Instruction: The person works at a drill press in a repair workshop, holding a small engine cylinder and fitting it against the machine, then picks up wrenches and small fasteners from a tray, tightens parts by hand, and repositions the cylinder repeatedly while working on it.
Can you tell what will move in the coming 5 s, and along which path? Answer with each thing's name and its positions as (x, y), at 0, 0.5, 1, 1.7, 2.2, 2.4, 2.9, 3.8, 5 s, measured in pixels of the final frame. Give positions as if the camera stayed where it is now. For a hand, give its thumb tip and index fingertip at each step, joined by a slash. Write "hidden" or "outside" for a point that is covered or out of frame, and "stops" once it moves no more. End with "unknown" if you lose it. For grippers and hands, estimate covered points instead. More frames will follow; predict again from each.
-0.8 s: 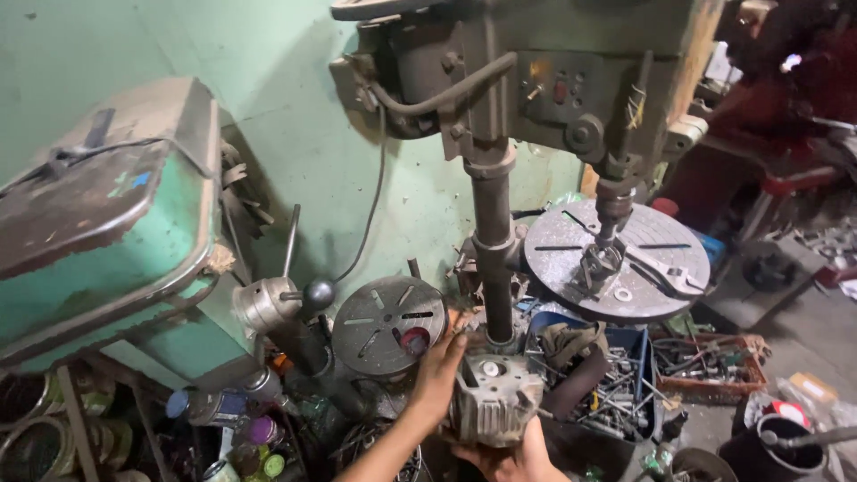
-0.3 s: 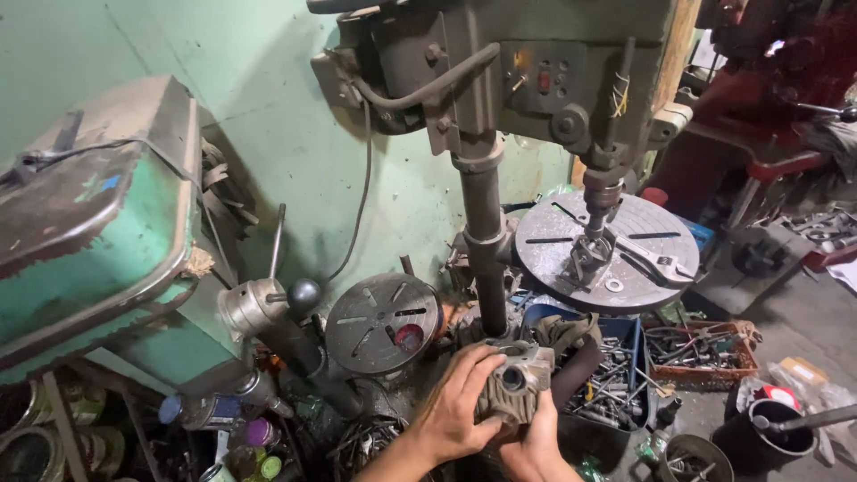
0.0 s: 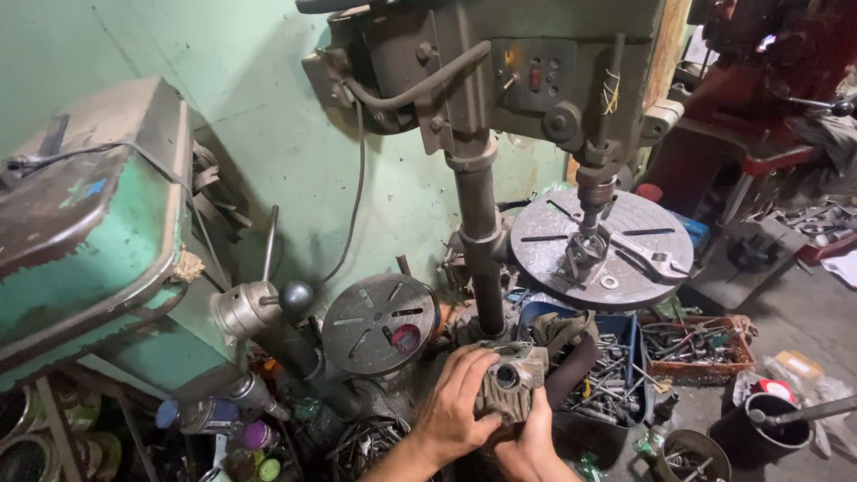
finned metal engine cylinder head: (510, 382) (510, 381) (510, 384) (511, 378) (509, 379) (507, 380) (506, 380) (484, 398) (483, 399)
left hand: (498, 414)/(493, 354) (502, 415)/(495, 354) (501, 413)/(497, 353) (413, 358)/(400, 338) (404, 356)/(395, 339) (404, 359)/(394, 346) (407, 353)/(404, 337) (460, 386)/(480, 370) (459, 397)/(476, 367)
right hand: (536, 379)/(501, 362) (536, 380)/(502, 366) (535, 382)/(499, 368) (536, 381)/(503, 367) (533, 380)/(501, 367) (534, 381)/(504, 366) (537, 379)/(501, 368) (504, 396)/(472, 392) (508, 396)/(468, 396)

